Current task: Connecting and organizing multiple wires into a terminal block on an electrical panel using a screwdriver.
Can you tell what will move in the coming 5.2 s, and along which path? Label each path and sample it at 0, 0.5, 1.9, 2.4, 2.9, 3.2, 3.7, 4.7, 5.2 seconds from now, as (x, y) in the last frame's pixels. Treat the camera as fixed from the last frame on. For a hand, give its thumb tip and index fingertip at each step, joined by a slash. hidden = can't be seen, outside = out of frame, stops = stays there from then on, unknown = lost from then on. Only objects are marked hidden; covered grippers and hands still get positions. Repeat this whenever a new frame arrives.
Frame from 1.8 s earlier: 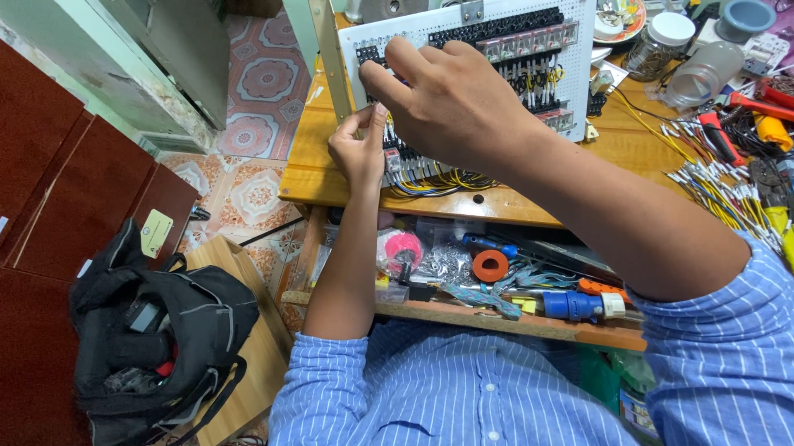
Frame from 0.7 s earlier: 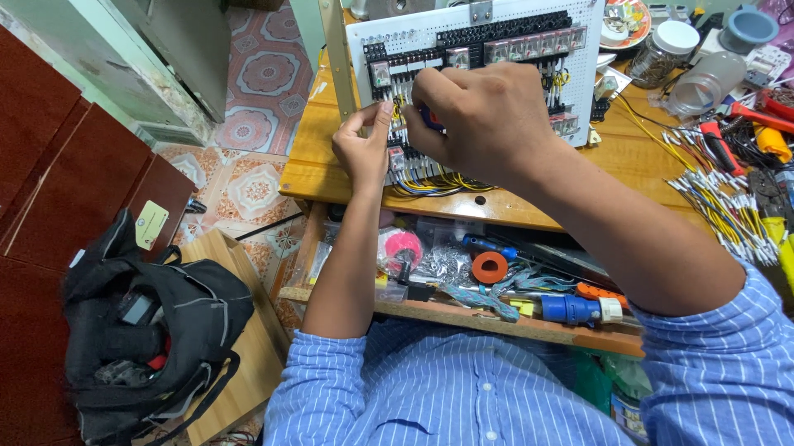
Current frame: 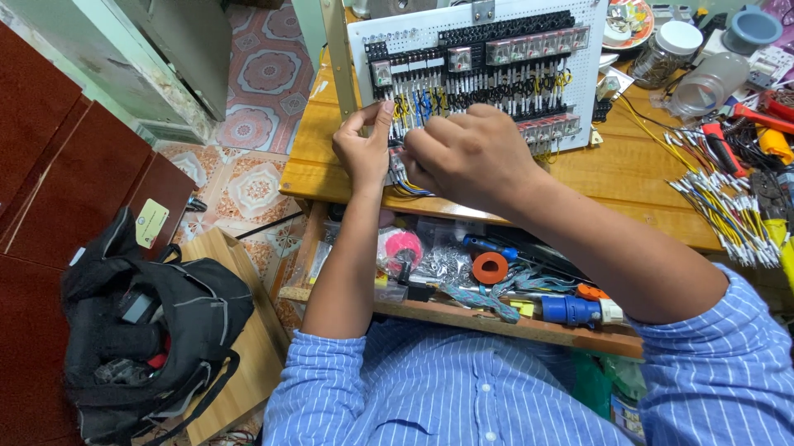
screwdriver with orange and blue handle: (415, 147) (406, 168) (395, 179) (399, 178) (453, 173) (527, 176) (514, 205) (514, 208) (489, 168)
left hand: (391, 103)/(386, 102) (394, 104)/(387, 104) (393, 104)/(387, 104) (393, 103)/(388, 102) (399, 113)/(388, 101) (399, 122)/(389, 103) (395, 114)/(381, 98) (394, 123)/(385, 106) (396, 127)/(389, 105)
right hand: (410, 155)/(422, 154) (393, 195)/(389, 170) (376, 209)/(383, 184) (382, 193)/(390, 181) (470, 181)/(462, 185) (554, 171)/(567, 171) (532, 195)/(542, 189) (529, 200)/(537, 190) (508, 183)/(511, 185)

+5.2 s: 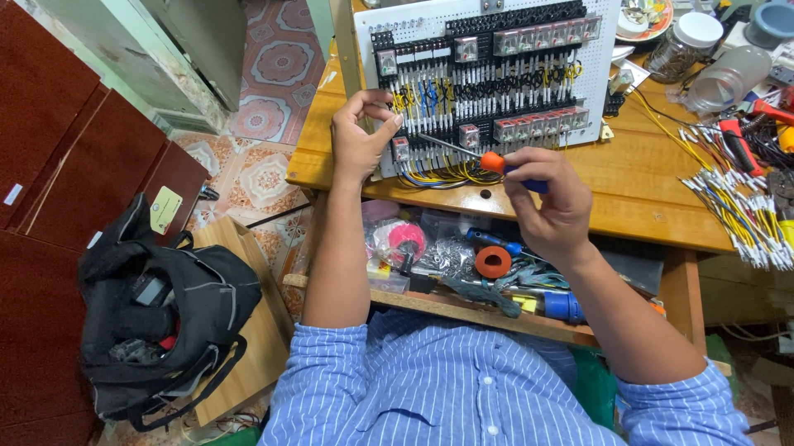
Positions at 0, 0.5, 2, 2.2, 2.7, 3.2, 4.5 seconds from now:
screwdriver with orange and blue handle: (490, 161) (443, 157) hidden (416, 145) (410, 145) (403, 145) (609, 198)
right hand: (508, 176)/(512, 178) (450, 177)/(446, 181) (410, 176)/(393, 148) (397, 175)/(409, 147) (409, 177)/(401, 153) (402, 176)/(406, 163) (636, 144)/(610, 167)

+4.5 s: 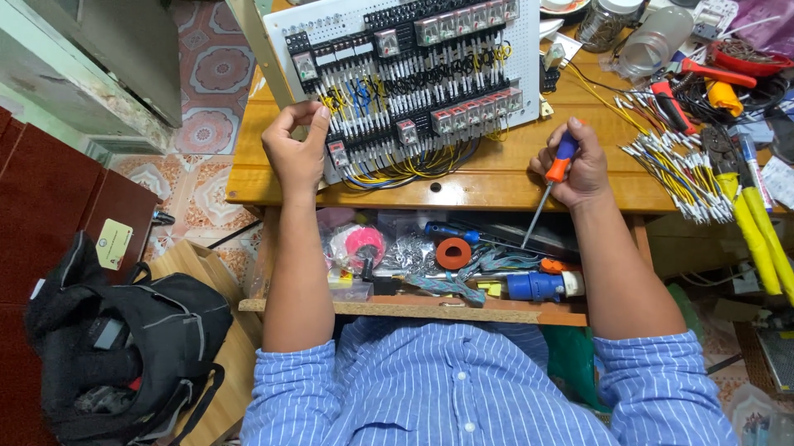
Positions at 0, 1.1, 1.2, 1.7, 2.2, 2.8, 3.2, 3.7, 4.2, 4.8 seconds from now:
screwdriver with orange and blue handle: (555, 175) (675, 107) (671, 108) (663, 104) (652, 103) (634, 95) (671, 82) (577, 128) (481, 196) (513, 181)
short yellow wire with white ends: hidden hidden hidden hidden hidden hidden hidden hidden (454, 194) (469, 188)
left hand: (324, 107)/(320, 103) (299, 104)/(301, 110) (298, 104)/(301, 112) (301, 105)/(303, 119) (300, 104)/(303, 122) (299, 103)/(304, 122) (302, 103)/(305, 123) (309, 104)/(306, 107) (459, 198)/(466, 176) (449, 196)/(462, 195)
right hand: (572, 118)/(552, 144) (666, 118)/(663, 114) (668, 123)/(661, 116) (651, 122)/(654, 113) (636, 114)/(641, 111) (625, 119)/(630, 106) (681, 68)/(675, 70) (558, 135)/(556, 129) (469, 201)/(475, 193) (491, 181)/(496, 176)

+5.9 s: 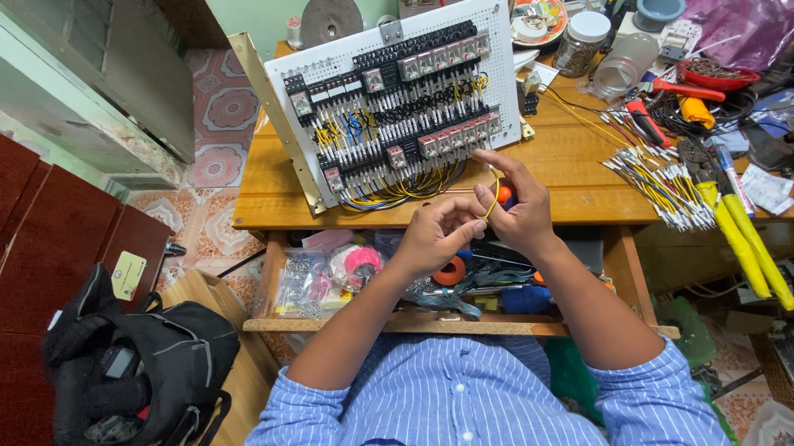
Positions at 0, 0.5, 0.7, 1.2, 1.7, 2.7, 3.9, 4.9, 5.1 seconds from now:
screwdriver with orange and blue handle: (504, 197) (501, 201) (501, 201) (495, 201) (494, 202) (501, 228) (500, 225) (506, 221) (502, 211)
short yellow wire with white ends: (494, 198) (471, 194) (459, 185) (463, 186) (458, 189) (467, 208) (469, 211) (457, 198) (457, 201)
left hand: (482, 224)/(486, 208) (473, 215)/(487, 193) (460, 204)/(473, 177) (455, 196)/(459, 192) (453, 202)/(460, 194) (470, 215)/(475, 212) (471, 221)/(475, 207) (453, 204)/(461, 198) (454, 204)/(463, 202)
right hand: (477, 184)/(481, 157) (470, 192)/(470, 178) (468, 196)/(473, 187) (464, 206)/(462, 196) (467, 203)/(463, 194) (469, 195)/(468, 184) (475, 189)/(474, 180) (479, 179)/(471, 178) (470, 189)/(465, 181)

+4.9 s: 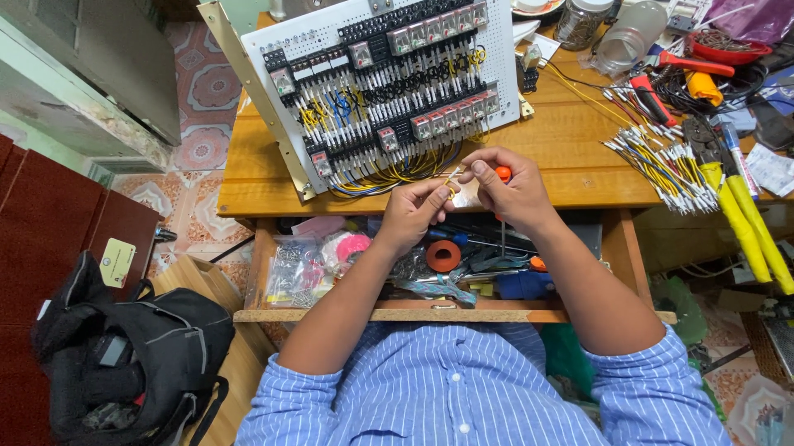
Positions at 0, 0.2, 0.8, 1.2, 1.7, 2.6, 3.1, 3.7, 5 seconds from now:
screwdriver with orange and blue handle: (502, 207) (498, 197) (490, 187) (496, 230) (502, 198) (502, 192) (497, 191) (497, 205) (496, 189)
left hand: (447, 189)/(455, 183) (448, 189)/(457, 187) (448, 185)/(456, 189) (449, 193)/(449, 193) (446, 185)/(455, 188) (453, 194)/(461, 203) (454, 190)/(455, 196) (448, 186)/(455, 192) (451, 191)/(450, 190)
right hand: (475, 163)/(465, 162) (464, 174)/(459, 165) (459, 179)/(459, 178) (464, 183)/(469, 193) (461, 177)/(460, 159) (464, 194)/(461, 184) (461, 193)/(457, 182) stops

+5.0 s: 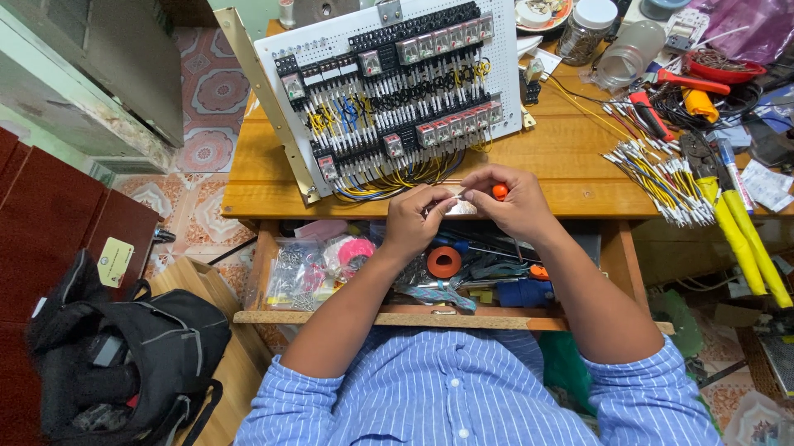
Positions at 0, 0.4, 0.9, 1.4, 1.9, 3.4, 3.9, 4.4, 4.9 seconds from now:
screwdriver with orange and blue handle: (500, 197) (499, 196) (507, 190) (491, 200) (487, 205) (506, 221) stops
short yellow wire with white ends: (457, 196) (457, 197) (461, 197) (451, 192) (454, 195) (291, 121) (284, 129) (302, 131) (305, 129)
left hand: (456, 198)/(455, 196) (456, 200)/(456, 200) (459, 200)/(463, 190) (455, 199)/(449, 185) (459, 202)/(450, 191) (288, 117)/(279, 113) (282, 125)/(273, 121) (306, 125)/(293, 118) (310, 128)/(299, 123)
right hand: (464, 196)/(463, 183) (465, 199)/(462, 188) (473, 185)/(470, 172) (457, 202)/(455, 196) (457, 202)/(455, 197) (470, 195)/(464, 180) stops

